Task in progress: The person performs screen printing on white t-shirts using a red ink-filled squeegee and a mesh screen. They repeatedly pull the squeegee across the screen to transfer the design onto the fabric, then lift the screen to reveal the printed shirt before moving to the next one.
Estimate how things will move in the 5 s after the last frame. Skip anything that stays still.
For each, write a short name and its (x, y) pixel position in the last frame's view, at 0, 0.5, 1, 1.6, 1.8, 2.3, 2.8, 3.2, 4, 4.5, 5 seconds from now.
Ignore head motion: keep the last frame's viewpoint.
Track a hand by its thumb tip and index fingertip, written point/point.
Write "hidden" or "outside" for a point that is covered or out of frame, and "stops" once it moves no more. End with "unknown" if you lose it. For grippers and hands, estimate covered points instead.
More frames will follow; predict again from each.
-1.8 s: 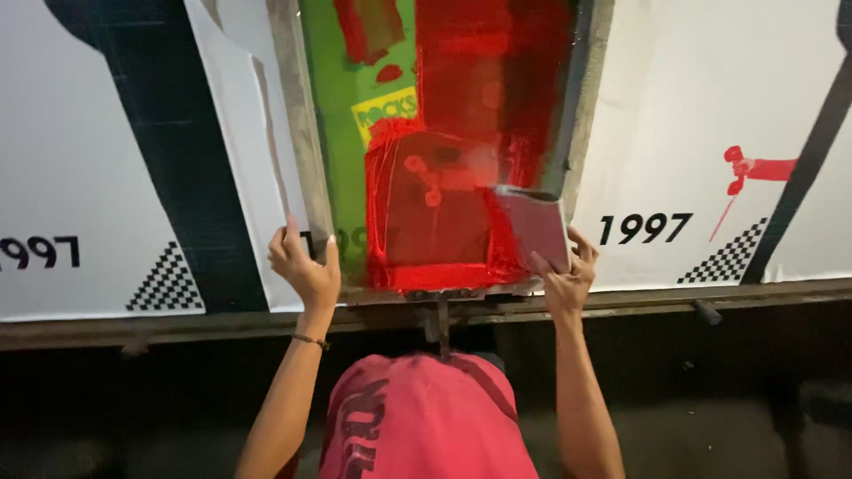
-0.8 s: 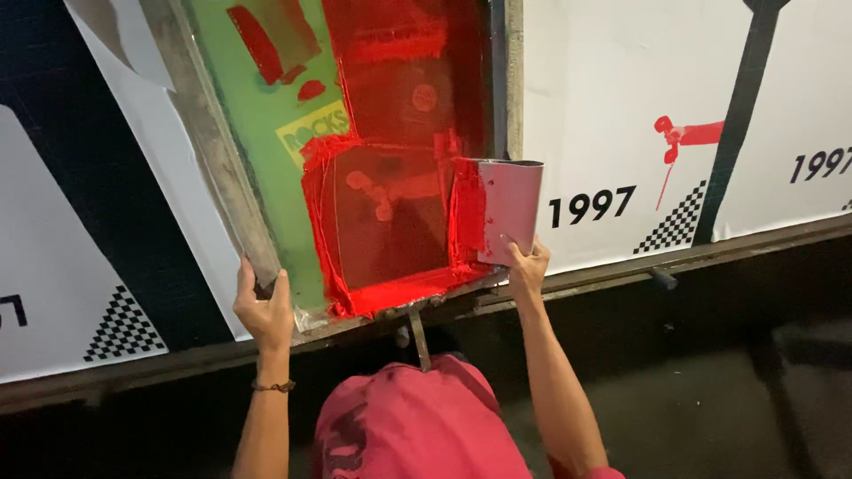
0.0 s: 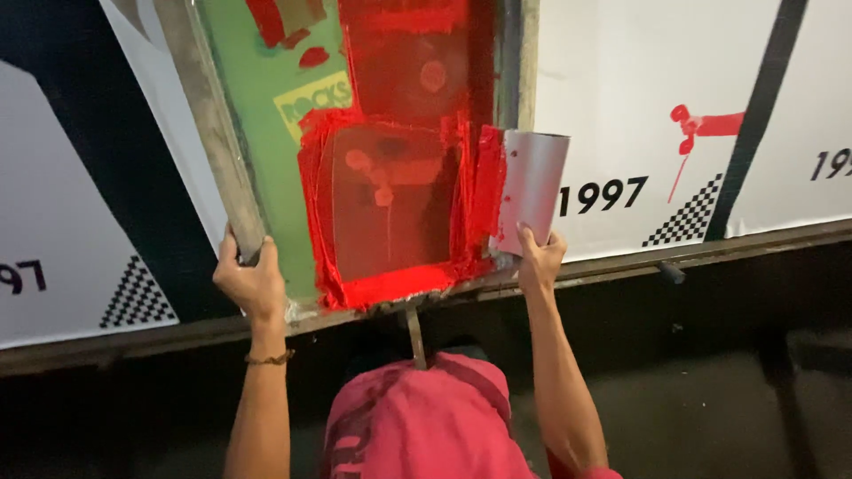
mesh printing screen with red ink: (378, 104) (352, 108) (355, 106) (356, 107) (353, 108) (343, 114) (361, 117) (351, 119) stops
metal-handled squeegee: (520, 192) (506, 200) (511, 200) (507, 202) (512, 200) (497, 195) (504, 206) (495, 205) (476, 204) (480, 203) (441, 221)
left hand: (268, 236)/(235, 217) (253, 245)/(230, 235) (263, 250)/(244, 243) (265, 252)/(242, 241) (259, 254)/(234, 244) (244, 253)/(208, 235) (259, 238)/(229, 218) (251, 239)/(223, 221) (251, 228)/(216, 212) (252, 223)/(219, 208) (258, 232)/(202, 210)
right hand: (513, 215)/(519, 230) (504, 222)/(511, 239) (509, 224)/(514, 241) (508, 223)/(516, 238) (512, 225)/(520, 238) (497, 219)/(501, 226) (498, 235)/(501, 237) (490, 235)/(493, 234) (478, 222)/(484, 233) (478, 225)/(484, 228) (450, 246)/(466, 222)

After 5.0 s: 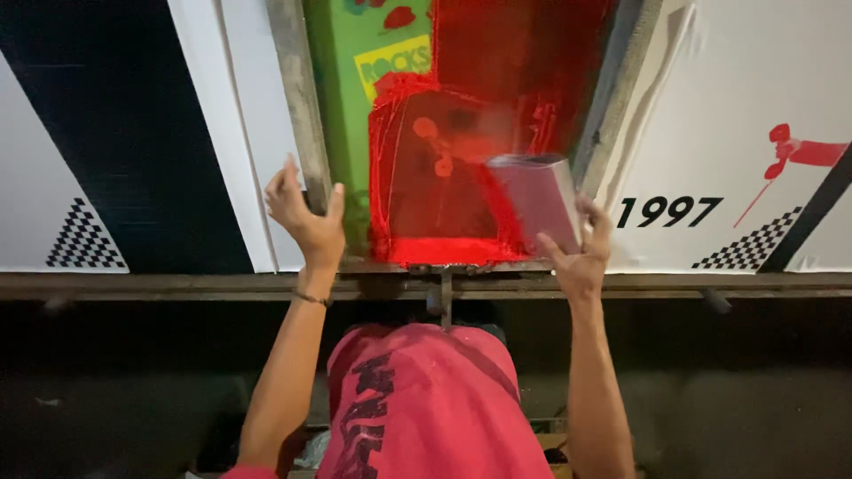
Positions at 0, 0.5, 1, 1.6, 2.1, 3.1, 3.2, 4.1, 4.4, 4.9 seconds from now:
metal-handled squeegee: (532, 204) (436, 234) (436, 232) (477, 148) (451, 230) (446, 221) (439, 242) (450, 203) (440, 254) (467, 155)
left hand: (342, 187)/(293, 157) (391, 244)/(388, 222) (393, 243)/(389, 224) (406, 140)/(423, 143) (395, 237)/(403, 234) (384, 229)/(399, 226) (385, 251)/(396, 247) (385, 209)/(401, 207) (390, 264)/(399, 260) (403, 157)/(415, 157)
right hand: (538, 232)/(561, 209) (465, 242)/(477, 230) (468, 244)/(479, 235) (540, 176)/(520, 159) (502, 246)/(485, 239) (494, 228)/(479, 233) (489, 252)/(472, 253) (506, 216)/(485, 219) (486, 266)/(472, 262) (530, 180)/(505, 175)

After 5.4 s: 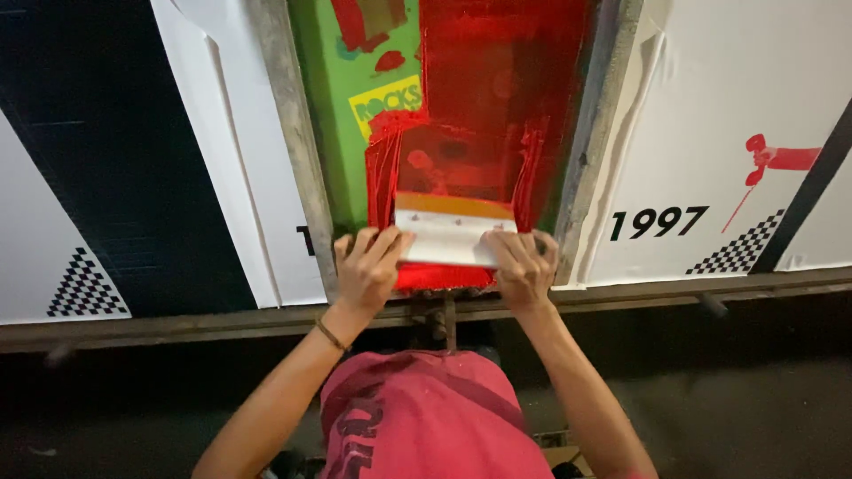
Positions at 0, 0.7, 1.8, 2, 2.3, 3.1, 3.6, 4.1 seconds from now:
metal-handled squeegee: (455, 230) (446, 295) (533, 231) (555, 226) (558, 223) (577, 209) (588, 212) (581, 210)
left hand: (399, 239)/(406, 238) (400, 310)/(408, 304) (335, 233)/(294, 212) (335, 229)/(300, 209) (332, 237)/(298, 210) (329, 251)/(293, 220) (323, 242)/(282, 215) (311, 237)/(277, 213)
right hand: (501, 235)/(488, 239) (497, 301)/(479, 300) (536, 255)/(566, 226) (547, 241)/(563, 233) (552, 230)/(565, 231) (567, 229)/(575, 234) (575, 233)/(581, 240) (578, 231)/(587, 243)

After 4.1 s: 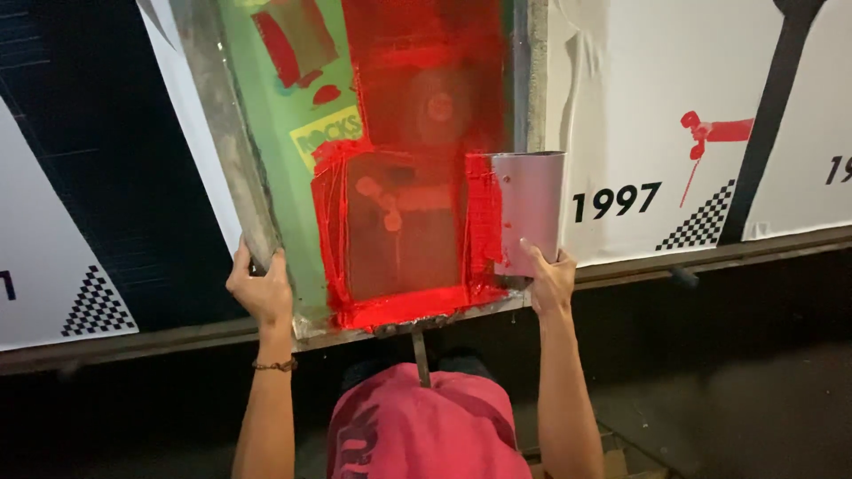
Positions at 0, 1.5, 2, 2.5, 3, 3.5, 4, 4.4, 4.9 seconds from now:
metal-handled squeegee: (518, 214) (507, 214) (519, 213) (527, 222) (525, 228) (510, 232) (503, 233) (502, 224) (504, 226)
right hand: (517, 233)/(527, 244) (504, 233)/(517, 242) (512, 234)/(521, 247) (513, 247)/(521, 256) (515, 253)/(520, 262) (499, 251)/(506, 269) (499, 258)/(508, 270) (489, 240)/(498, 260) (494, 246)/(503, 264)

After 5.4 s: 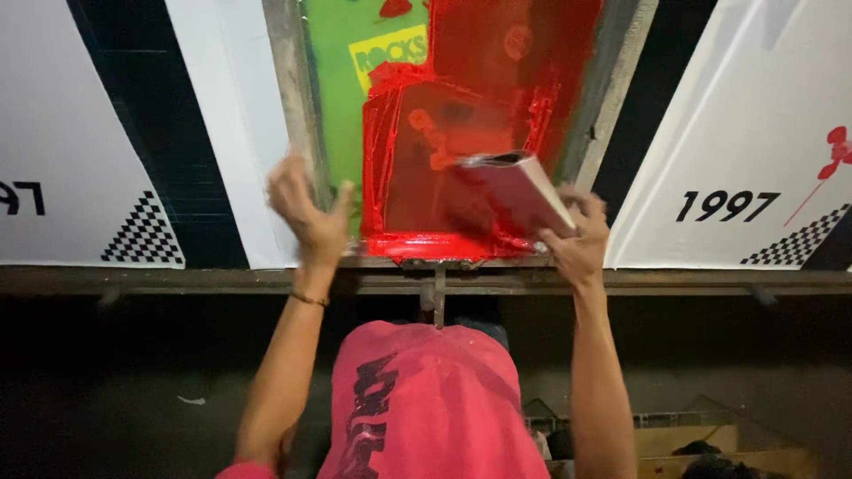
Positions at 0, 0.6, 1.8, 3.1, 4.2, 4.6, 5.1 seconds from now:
metal-handled squeegee: (514, 198) (449, 231) (453, 175) (439, 227) (433, 240) (445, 218) (458, 170)
left hand: (352, 184)/(300, 149) (406, 241)/(409, 222) (389, 182)/(402, 176) (382, 231)/(395, 227) (375, 250)/(389, 243) (385, 223)/(401, 216) (393, 168)/(411, 167)
right hand: (534, 222)/(545, 211) (485, 241)/(506, 231) (501, 186)/(487, 186) (486, 235)/(472, 233) (471, 246)/(465, 245) (496, 224)/(485, 224) (506, 178)/(496, 184)

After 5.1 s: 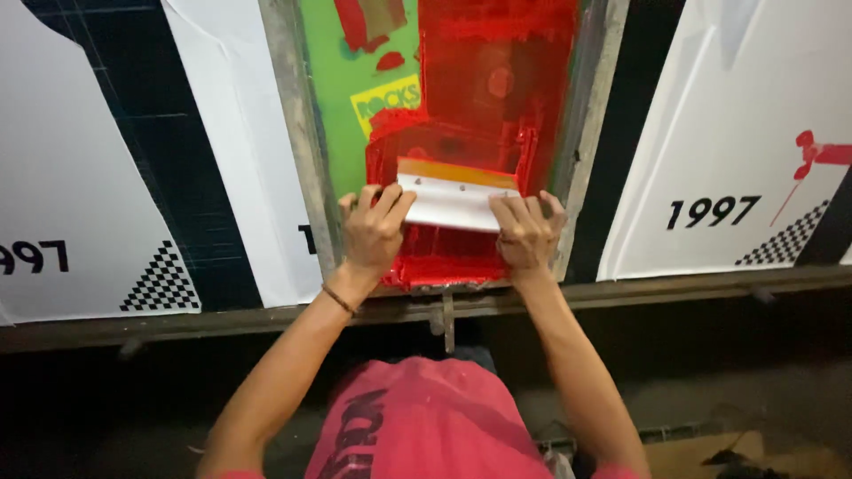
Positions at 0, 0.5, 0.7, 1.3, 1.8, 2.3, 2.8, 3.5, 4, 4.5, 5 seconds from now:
mesh printing screen with red ink: (446, 106) (446, 106) (446, 106) (446, 106) (446, 106) (446, 105) (446, 108) (444, 112) (335, 88) (322, 101) (319, 97)
metal-handled squeegee: (457, 196) (444, 274) (445, 285) (444, 298) (510, 243) (554, 208) (569, 200) (571, 202) (498, 202) (473, 209) (484, 198)
left hand: (396, 199)/(412, 197) (393, 289)/(407, 281) (395, 303)/(407, 291) (404, 312)/(409, 302) (356, 247)/(334, 226) (336, 223)/(306, 202) (329, 238)/(297, 210) (317, 239)/(283, 207) (225, 238)/(189, 211) (223, 249)/(184, 224) (211, 236)/(176, 218)
right hand: (502, 200)/(493, 206) (481, 275)/(476, 276) (481, 287)/(476, 284) (485, 298)/(482, 295) (535, 260)/(542, 261) (545, 234)/(565, 222) (554, 227)/(563, 230) (549, 220)/(556, 228) (483, 239)/(501, 235) (465, 239)/(478, 244) (465, 228)/(476, 248)

